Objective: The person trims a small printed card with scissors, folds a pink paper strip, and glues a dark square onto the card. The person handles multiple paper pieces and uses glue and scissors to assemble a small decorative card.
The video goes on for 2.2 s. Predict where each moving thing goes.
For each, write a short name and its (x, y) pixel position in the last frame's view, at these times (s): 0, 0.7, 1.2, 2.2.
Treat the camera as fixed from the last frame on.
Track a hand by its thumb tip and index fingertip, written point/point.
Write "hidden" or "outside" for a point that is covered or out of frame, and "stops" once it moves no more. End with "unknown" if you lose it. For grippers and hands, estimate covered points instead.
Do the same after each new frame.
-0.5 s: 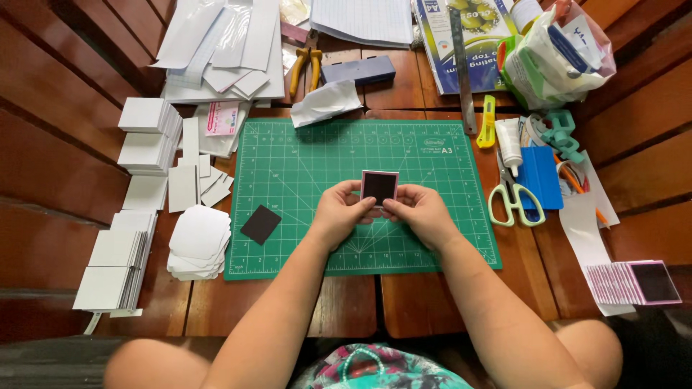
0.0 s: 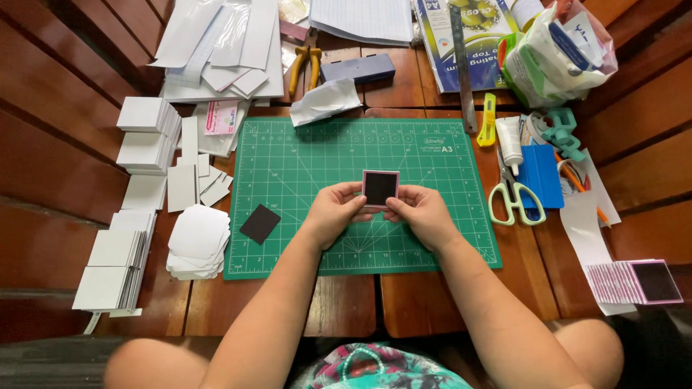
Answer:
left hand: (367, 196)/(372, 184) (374, 198)/(375, 187) (378, 206)/(375, 196) (365, 181)/(367, 179)

